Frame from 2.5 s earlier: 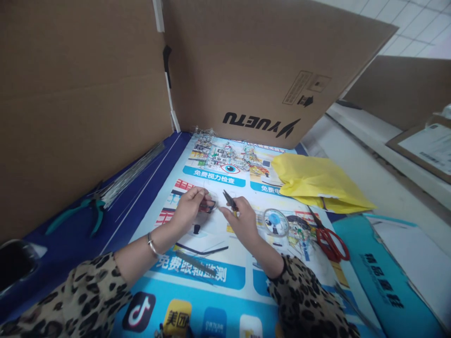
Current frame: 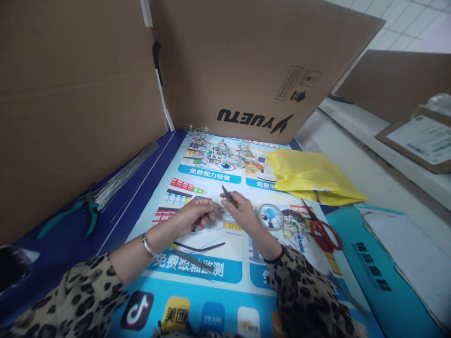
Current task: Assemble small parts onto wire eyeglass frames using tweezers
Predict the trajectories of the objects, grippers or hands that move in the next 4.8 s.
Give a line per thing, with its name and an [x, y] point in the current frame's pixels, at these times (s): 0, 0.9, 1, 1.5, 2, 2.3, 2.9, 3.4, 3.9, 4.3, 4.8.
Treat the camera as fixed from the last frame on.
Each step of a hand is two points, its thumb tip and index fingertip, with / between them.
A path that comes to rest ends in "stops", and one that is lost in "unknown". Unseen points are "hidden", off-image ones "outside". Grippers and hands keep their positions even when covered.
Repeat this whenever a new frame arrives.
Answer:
small black needle-nose pliers: [229, 196] [228, 197] [226, 197] [226, 198] [227, 196] [228, 197] [229, 196] [220, 202] stops
thin silver wire ring frame: [214, 209] [214, 210] [214, 210] [214, 213] [214, 213] [214, 215] [211, 208] [200, 205] stops
left hand: [217, 206]/[216, 211] [218, 204]/[216, 209] [218, 205]/[217, 210] [220, 208]/[213, 212] [219, 209]/[214, 215] [220, 209]/[217, 221] [214, 205]/[212, 211] [208, 198]/[207, 203] stops
right hand: [224, 201]/[223, 198] [221, 207]/[223, 206] [220, 209]/[222, 207] [219, 210]/[221, 208] [220, 207]/[221, 206] [219, 206]/[221, 206] [222, 201]/[221, 201] [223, 205]/[223, 201] [224, 206]/[224, 203] stops

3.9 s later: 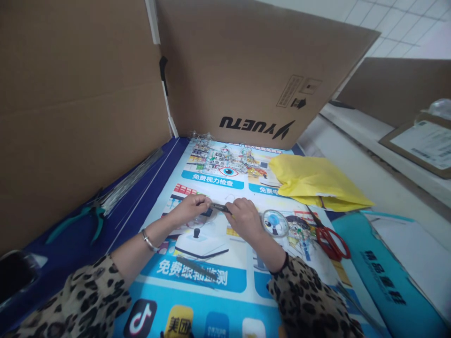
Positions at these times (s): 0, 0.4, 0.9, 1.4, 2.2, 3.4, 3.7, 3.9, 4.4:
right hand: [227, 212]/[227, 209] [228, 212]/[229, 210] [227, 213]/[228, 212] [225, 214]/[228, 213] [225, 217]/[225, 215] [220, 215]/[225, 217] [219, 217]/[223, 219] stops

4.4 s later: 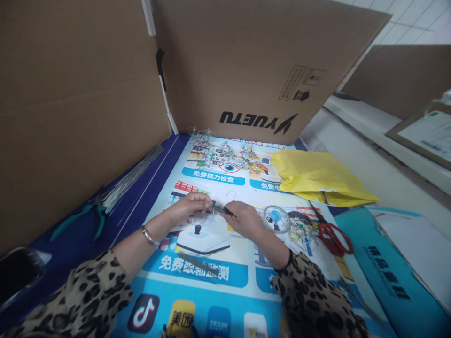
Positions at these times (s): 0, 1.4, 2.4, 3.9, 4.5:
small black needle-nose pliers: [225, 210] [225, 207] [225, 208] [225, 206] [249, 199]
thin silver wire ring frame: [202, 212] [204, 208] [205, 206] [205, 206] [200, 196]
left hand: [212, 205]/[210, 209] [214, 204]/[211, 204] [213, 199]/[212, 206] [213, 202]/[213, 208] [203, 187]/[204, 190]
right hand: [223, 215]/[225, 214] [222, 212]/[225, 212] [223, 211]/[226, 211] [223, 212]/[227, 211] [248, 202]/[253, 204]

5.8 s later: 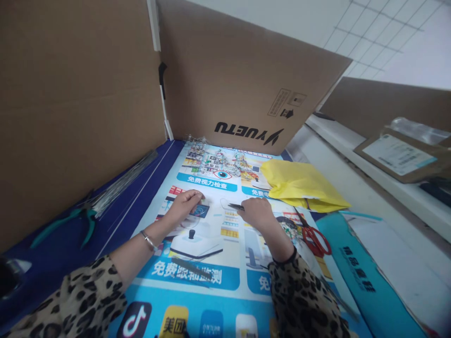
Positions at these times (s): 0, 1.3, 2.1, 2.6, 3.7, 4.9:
small black needle-nose pliers: [238, 207] [225, 203] [228, 200] [219, 206] stops
thin silver wire ring frame: [199, 201] [201, 207] [200, 211] [203, 216] [204, 215] [202, 212]
left hand: [202, 195]/[203, 200] [205, 200]/[208, 205] [206, 199]/[206, 208] [207, 210]/[205, 217] [209, 207]/[207, 213] [208, 206]/[205, 212]
right hand: [240, 209]/[245, 209] [223, 209]/[225, 210] [223, 204]/[222, 205] [221, 209]/[219, 207] [217, 209]/[218, 208] [221, 209]/[219, 206]

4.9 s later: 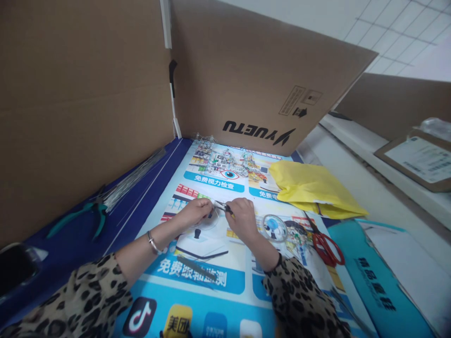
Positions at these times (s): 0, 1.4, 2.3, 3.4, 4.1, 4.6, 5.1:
right hand: [228, 210]/[225, 206] [230, 210]/[229, 212] [222, 214]/[224, 217] [231, 212]/[227, 209] [230, 213]/[227, 211] [228, 214]/[226, 214] [225, 216]/[224, 215]

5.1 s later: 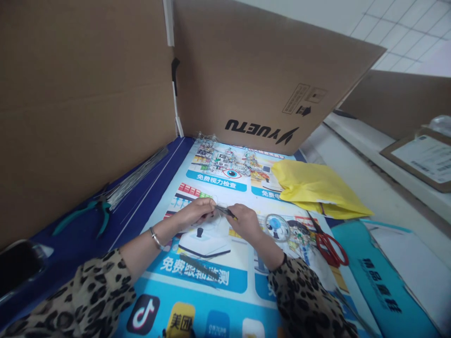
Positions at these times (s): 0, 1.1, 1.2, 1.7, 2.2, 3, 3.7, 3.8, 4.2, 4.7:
small black needle-nose pliers: [226, 211] [226, 212] [226, 211] [225, 211] [228, 209] [224, 211] [227, 208] [227, 209] [233, 205] [237, 202]
thin silver wire ring frame: [211, 212] [211, 212] [211, 212] [211, 212] [210, 208] [215, 208] [214, 208] [214, 208] [217, 210] [221, 215]
left hand: [217, 207]/[215, 213] [215, 208]/[213, 212] [215, 208]/[213, 213] [215, 209]/[214, 213] [213, 199]/[212, 204] [213, 199]/[211, 199] [212, 200]/[210, 199] [211, 199]/[210, 200] [212, 200]/[211, 201] [216, 205]/[215, 205]
right hand: [227, 215]/[226, 214] [228, 216]/[227, 216] [229, 216]/[227, 215] [230, 216]/[229, 216] [228, 212]/[228, 211] [213, 217]/[222, 215] [219, 215]/[225, 211] [219, 215]/[225, 211] [224, 211]/[229, 207] [229, 207]/[232, 203]

